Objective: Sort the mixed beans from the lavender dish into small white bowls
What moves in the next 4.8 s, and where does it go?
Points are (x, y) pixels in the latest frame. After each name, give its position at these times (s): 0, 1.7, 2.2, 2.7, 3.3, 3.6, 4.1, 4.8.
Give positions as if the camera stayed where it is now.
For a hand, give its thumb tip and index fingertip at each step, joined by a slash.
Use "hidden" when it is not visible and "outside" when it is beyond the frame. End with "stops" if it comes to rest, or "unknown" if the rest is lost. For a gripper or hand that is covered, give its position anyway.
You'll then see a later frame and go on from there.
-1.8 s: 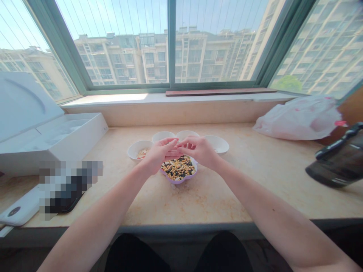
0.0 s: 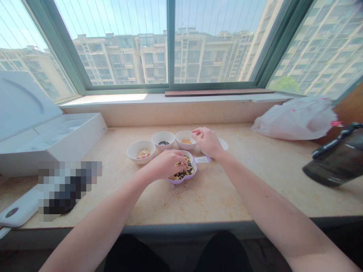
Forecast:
yellow soybean: hidden (179, 147) (189, 136) hidden hidden hidden hidden hidden
pale pink bean: hidden hidden hidden hidden (182, 161) (184, 155) (175, 143) (145, 143)
left hand: (186, 167)/(186, 170) (177, 147)/(179, 147) (180, 174)/(182, 172) unknown
right hand: (193, 135)/(192, 134) (177, 149)/(176, 152) (189, 138)/(188, 139) (192, 137)/(189, 136) (190, 137)/(189, 137) (189, 137)/(188, 137) (183, 142)/(182, 140) (168, 172)/(162, 169)

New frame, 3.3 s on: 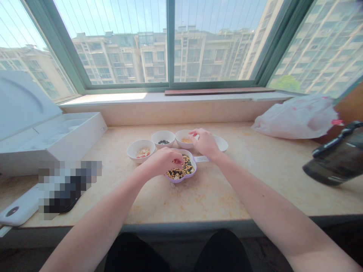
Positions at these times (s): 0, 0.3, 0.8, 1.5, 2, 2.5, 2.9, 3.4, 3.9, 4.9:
pale pink bean: (182, 160) (184, 154) (175, 142) (145, 142) hidden hidden hidden hidden hidden hidden
pale pink bean: hidden hidden hidden hidden hidden hidden (171, 154) (193, 130) (174, 143) (143, 147)
left hand: (181, 166)/(182, 169) (186, 157)/(185, 155) (175, 145)/(174, 144) (144, 142)/(146, 145) (142, 155)/(141, 156) (144, 147)/(143, 152) (150, 139)/(151, 140) (167, 142)/(168, 146) (174, 141)/(177, 147) (145, 147)/(143, 152)
right hand: (190, 136)/(189, 136) (189, 136)/(188, 136) (183, 141)/(182, 140) (168, 171)/(162, 168) (165, 168)/(161, 169) (165, 169)/(166, 171) (171, 156)/(172, 158) (192, 126)/(191, 134) (178, 145)/(180, 149) (174, 159)/(175, 159)

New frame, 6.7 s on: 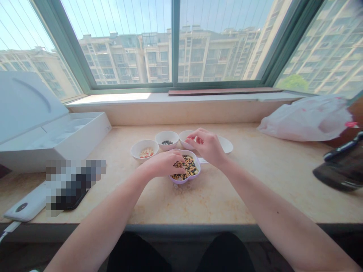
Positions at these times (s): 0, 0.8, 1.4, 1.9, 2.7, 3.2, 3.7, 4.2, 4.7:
yellow soybean: hidden hidden (188, 154) (188, 149) (186, 143) (182, 144) (193, 134) hidden hidden
left hand: (185, 171)/(182, 170) (185, 169)/(184, 175) (187, 155)/(181, 162) (188, 150)/(180, 153) (184, 147)/(184, 147) (181, 147)/(182, 135) unknown
right hand: (185, 140)/(186, 142) (192, 136)/(192, 137) (195, 133)/(193, 137) (193, 135)/(193, 137) (184, 142)/(186, 150) (182, 144)/(182, 148) (193, 136)/(192, 136) (194, 136)/(193, 135) (196, 135)/(195, 134)

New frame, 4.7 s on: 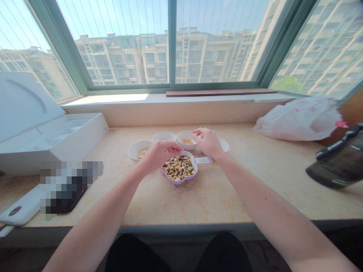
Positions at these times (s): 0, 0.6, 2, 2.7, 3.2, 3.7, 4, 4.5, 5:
yellow soybean: (181, 152) (182, 145) (192, 134) hidden hidden hidden hidden hidden hidden
black bean: hidden hidden hidden hidden (183, 166) (176, 142) (170, 137) (166, 135) hidden
left hand: (181, 153)/(183, 154) (182, 149)/(183, 145) (183, 176)/(189, 171) (180, 170)/(183, 177) (181, 167)/(182, 170) (176, 142)/(172, 142) (171, 137)/(169, 138) (165, 135)/(165, 136) (164, 136)/(164, 133)
right hand: (193, 136)/(192, 135) (182, 141)/(180, 142) (193, 136)/(190, 137) (191, 136)/(190, 136) (191, 136)/(190, 136) (188, 139)/(187, 138) (182, 152)/(182, 155) unknown

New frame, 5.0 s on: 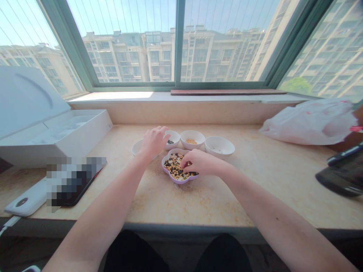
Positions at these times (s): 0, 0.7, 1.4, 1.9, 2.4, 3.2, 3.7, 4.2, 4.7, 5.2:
black bean: hidden (180, 156) (189, 141) (188, 141) (187, 144) (166, 138) hidden hidden hidden hidden
black bean: hidden hidden hidden hidden hidden hidden hidden (181, 159) (189, 142) (191, 142)
left hand: (168, 135)/(168, 132) (168, 136)/(167, 133) (183, 145)/(186, 144) (163, 131)/(164, 126) (185, 145)/(189, 145) (165, 139)/(165, 143) (168, 137)/(167, 139) (172, 140)/(175, 139) (180, 147)/(183, 147) (188, 146)/(189, 141)
right hand: (187, 169)/(182, 174) (184, 158)/(180, 161) (188, 142)/(187, 136) (188, 144)/(188, 135) (184, 146)/(181, 137) (183, 175)/(181, 174) (181, 176)/(178, 176) (179, 161)/(181, 161) (190, 137)/(190, 147) (189, 139)/(188, 145)

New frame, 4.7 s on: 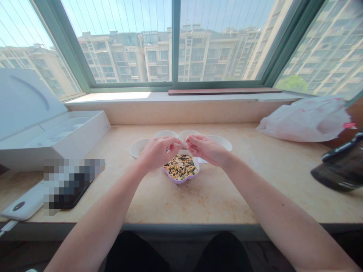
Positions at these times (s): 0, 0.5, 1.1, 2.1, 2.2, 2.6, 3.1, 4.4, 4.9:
black bean: (187, 141) (189, 142) (170, 132) hidden hidden hidden hidden hidden hidden
small white bean: hidden hidden hidden hidden hidden hidden (176, 158) (216, 140) (213, 139)
left hand: (179, 146)/(181, 147) (186, 146)/(187, 140) (170, 135)/(172, 134) (168, 136)/(167, 132) (168, 136)/(168, 132) (170, 136)/(172, 133) (171, 138)/(174, 135) (191, 172)/(194, 171) (191, 170)/(193, 173)
right hand: (188, 137)/(188, 147) (187, 139)/(186, 145) (177, 155)/(177, 158) (178, 171)/(177, 172) (178, 170)/(177, 172) (179, 169)/(178, 171) (175, 160)/(176, 162) (217, 141)/(215, 143) (214, 141)/(213, 141)

